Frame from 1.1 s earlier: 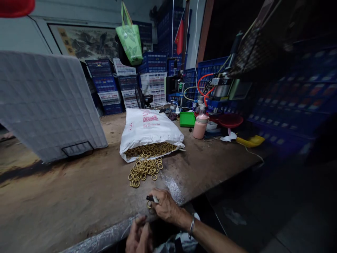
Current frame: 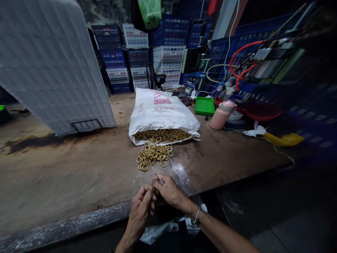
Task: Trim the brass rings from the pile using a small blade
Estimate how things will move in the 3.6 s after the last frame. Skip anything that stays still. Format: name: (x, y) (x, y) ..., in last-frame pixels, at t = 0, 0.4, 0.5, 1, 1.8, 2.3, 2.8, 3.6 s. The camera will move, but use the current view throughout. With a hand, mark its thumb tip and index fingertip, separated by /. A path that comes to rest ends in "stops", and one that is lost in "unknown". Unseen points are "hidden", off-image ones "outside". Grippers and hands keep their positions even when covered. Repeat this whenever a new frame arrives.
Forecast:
small blade with white-wrapped handle: (160, 180) (157, 188) (156, 188) (155, 188) (154, 189) (154, 189) (154, 190) (164, 164)
right hand: (155, 180)/(156, 187) (163, 193)/(155, 189) (162, 194)/(155, 189) (161, 193)/(155, 188) (161, 194)/(155, 189) (160, 194)/(155, 190) (159, 193)/(155, 189) (167, 166)/(168, 162)

